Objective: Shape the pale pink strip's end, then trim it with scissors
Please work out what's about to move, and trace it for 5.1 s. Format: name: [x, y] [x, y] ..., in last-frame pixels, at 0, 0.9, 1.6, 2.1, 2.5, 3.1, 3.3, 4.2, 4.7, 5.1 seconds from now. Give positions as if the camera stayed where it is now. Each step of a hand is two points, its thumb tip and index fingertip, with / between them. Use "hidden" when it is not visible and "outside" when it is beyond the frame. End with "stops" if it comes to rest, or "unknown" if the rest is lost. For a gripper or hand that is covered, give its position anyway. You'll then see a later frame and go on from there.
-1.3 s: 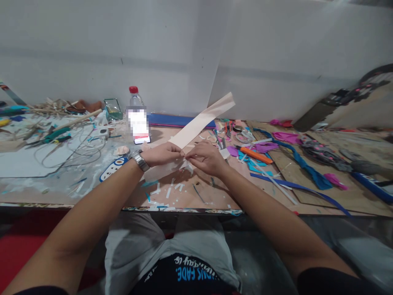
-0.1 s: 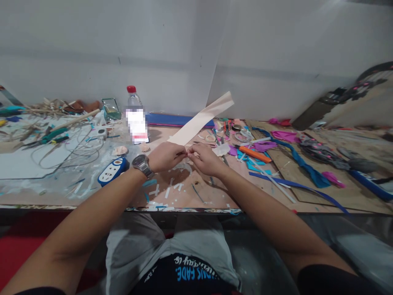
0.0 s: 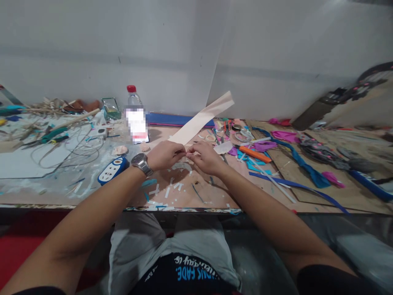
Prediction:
pale pink paper strip: [187, 152] [186, 156] [187, 156] [187, 158] [185, 158] [186, 158] [184, 158] [183, 158] stops
left hand: [186, 154]/[183, 157] [186, 161]/[181, 162] [186, 158]/[181, 160] [185, 158]/[182, 161] [183, 159]/[180, 162] [185, 159]/[180, 164] [183, 159]/[182, 164] [179, 160]/[181, 165] stops

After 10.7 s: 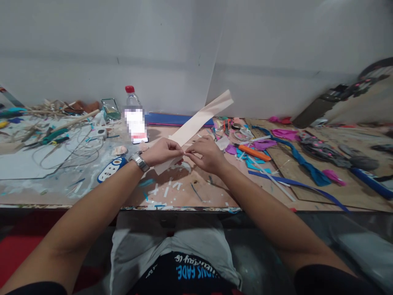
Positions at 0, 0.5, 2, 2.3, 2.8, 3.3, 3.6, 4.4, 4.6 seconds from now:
left hand: [185, 154]/[182, 160] [183, 156]/[182, 158] [188, 157]/[185, 166] [180, 161]/[187, 166] [180, 161]/[188, 167] [178, 166]/[187, 169] [188, 158]/[189, 165] [188, 154]/[185, 164] [188, 155]/[183, 163]

